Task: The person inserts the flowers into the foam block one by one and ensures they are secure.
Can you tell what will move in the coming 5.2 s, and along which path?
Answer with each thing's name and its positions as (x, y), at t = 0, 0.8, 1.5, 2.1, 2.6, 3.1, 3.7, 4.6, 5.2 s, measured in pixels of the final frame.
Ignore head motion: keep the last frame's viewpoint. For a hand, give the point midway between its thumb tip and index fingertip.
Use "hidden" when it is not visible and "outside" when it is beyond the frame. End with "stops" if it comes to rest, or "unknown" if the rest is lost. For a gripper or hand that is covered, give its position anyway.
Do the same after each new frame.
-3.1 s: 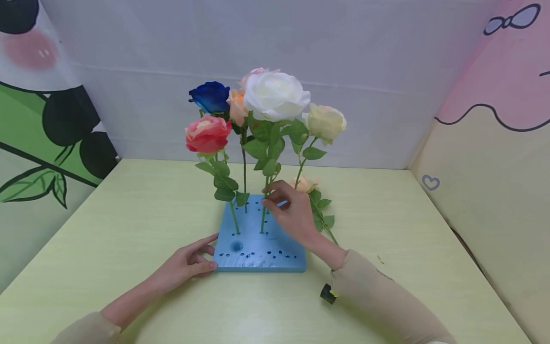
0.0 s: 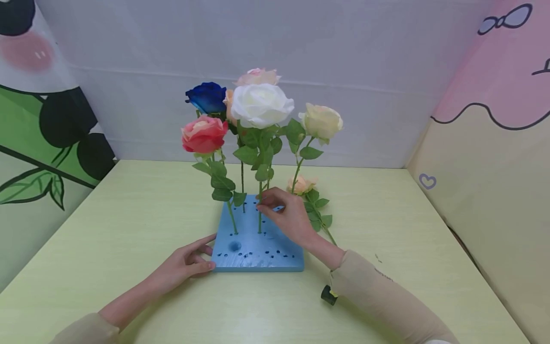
peach rose with leafy stem: (317, 210) (317, 210) (317, 210) (317, 210) (317, 210) (317, 210) (317, 210) (318, 214) (330, 198)
right hand: (251, 203) (256, 202) (281, 203) (302, 211) (310, 218) (314, 223) (317, 228) (320, 229) (331, 216)

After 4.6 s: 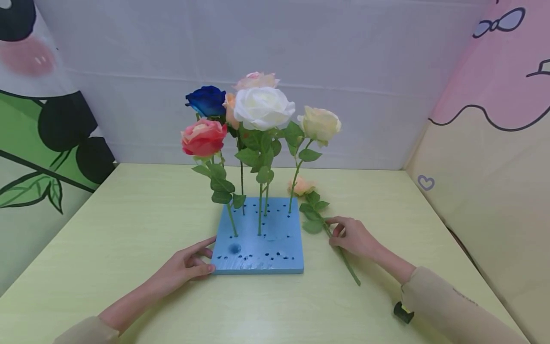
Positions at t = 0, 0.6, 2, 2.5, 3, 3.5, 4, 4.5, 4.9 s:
peach rose with leafy stem: (318, 215) (329, 199) (368, 141) (347, 142) (314, 152) (309, 157) (305, 158) (301, 160) (298, 160)
right hand: (320, 231) (330, 217) (344, 184) (322, 188) (297, 195) (291, 197) (288, 198) (285, 201) (282, 204)

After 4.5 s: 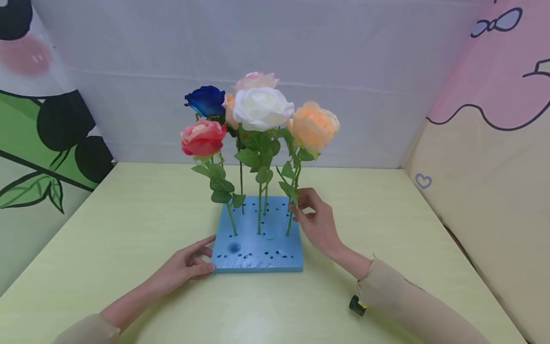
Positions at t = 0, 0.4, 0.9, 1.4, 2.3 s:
right hand: (284, 201) (281, 203) (280, 210) stops

